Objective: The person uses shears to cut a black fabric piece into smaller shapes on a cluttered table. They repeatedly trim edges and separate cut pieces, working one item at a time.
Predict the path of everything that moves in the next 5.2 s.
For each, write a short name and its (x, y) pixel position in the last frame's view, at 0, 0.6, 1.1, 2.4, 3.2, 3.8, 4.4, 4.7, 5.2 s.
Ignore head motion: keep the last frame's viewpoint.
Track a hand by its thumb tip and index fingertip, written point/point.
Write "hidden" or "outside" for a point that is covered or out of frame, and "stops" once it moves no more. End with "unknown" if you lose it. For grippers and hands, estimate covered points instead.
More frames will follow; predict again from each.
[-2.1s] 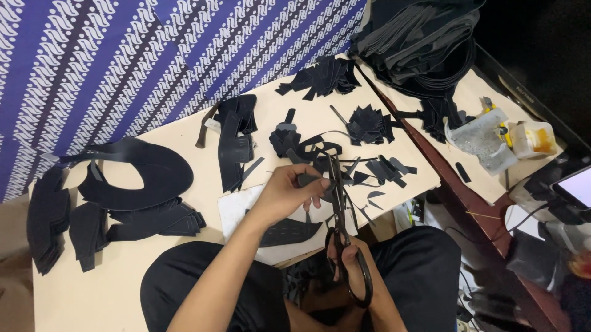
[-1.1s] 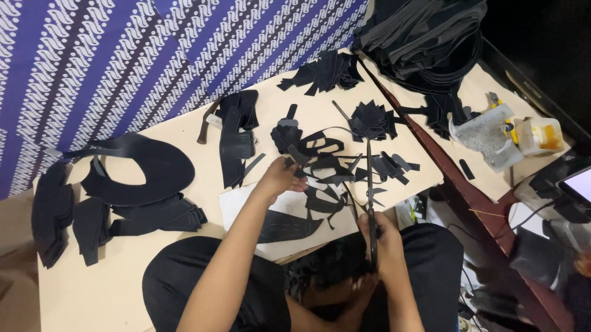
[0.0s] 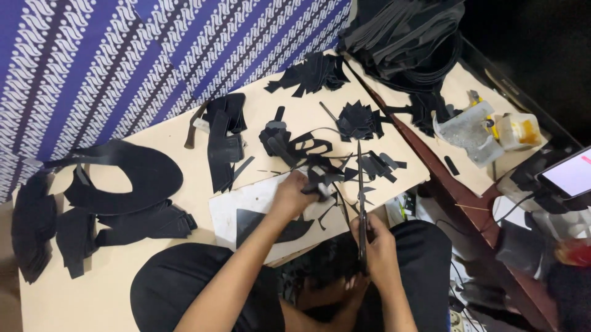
large black shears: (362, 212) (314, 238) (319, 232) (326, 232) (333, 229) stops
black fabric scrap: (319, 180) (284, 125) (304, 157) (311, 158) (321, 167) (324, 174) (319, 178) (318, 192) (312, 187)
left hand: (310, 195)/(307, 184) (276, 146)/(276, 132) (301, 180)/(302, 151) (311, 182)/(308, 151) (321, 188)/(319, 153) (323, 193)/(324, 156) (321, 178)/(311, 192) (325, 191)/(303, 203) (318, 185)/(316, 191)
right hand: (353, 222)/(352, 230) (312, 252)/(300, 248) (316, 256)/(305, 246) (315, 242)/(326, 263) (325, 238)/(326, 256) (329, 245)/(325, 256) (326, 245)/(322, 257) (341, 255)/(317, 255) (345, 253)/(328, 261)

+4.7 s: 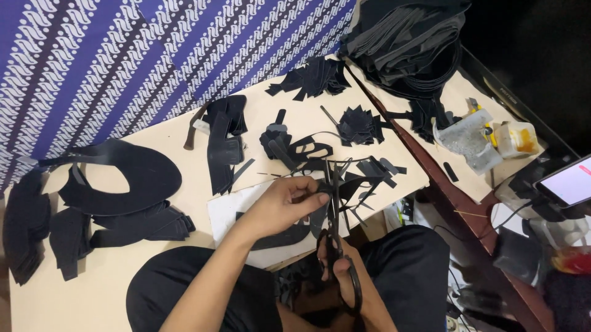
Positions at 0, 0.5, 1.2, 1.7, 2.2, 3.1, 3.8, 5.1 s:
black fabric scrap: (320, 196) (314, 190) (308, 186) (317, 170) (312, 175) (317, 169) (318, 165) (319, 176)
left hand: (327, 195)/(306, 207) (321, 189)/(319, 194) (317, 185)/(319, 185) (310, 168)/(294, 171) (324, 186)/(319, 177) (319, 181)/(313, 170) (316, 179)/(314, 163) (321, 178)/(321, 188)
right hand: (343, 260)/(317, 259) (347, 258)/(328, 266) (342, 257)/(335, 269) (345, 250)/(329, 268) (327, 248)/(317, 249) (336, 253)/(321, 262) (322, 239)/(326, 264) (326, 256)/(322, 260)

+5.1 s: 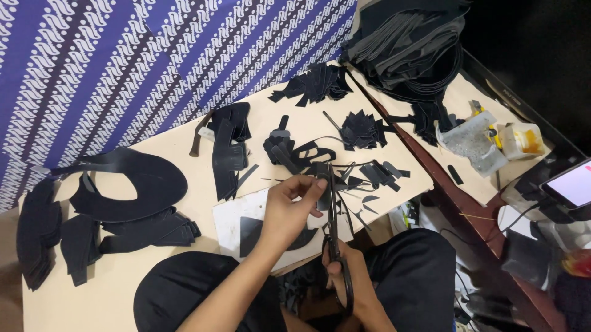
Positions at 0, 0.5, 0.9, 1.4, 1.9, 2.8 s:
black fabric scrap: (320, 181) (321, 194) (316, 198) (308, 189) (314, 195) (307, 171)
left hand: (323, 183)/(322, 193) (327, 189)/(325, 197) (323, 186)/(323, 192) (319, 181)/(320, 188) (332, 193)/(326, 199) (318, 181)/(319, 185)
right hand: (329, 261)/(326, 265) (346, 258)/(325, 265) (342, 260)/(327, 270) (341, 262)/(330, 274) (339, 254)/(318, 255) (341, 259)/(334, 271)

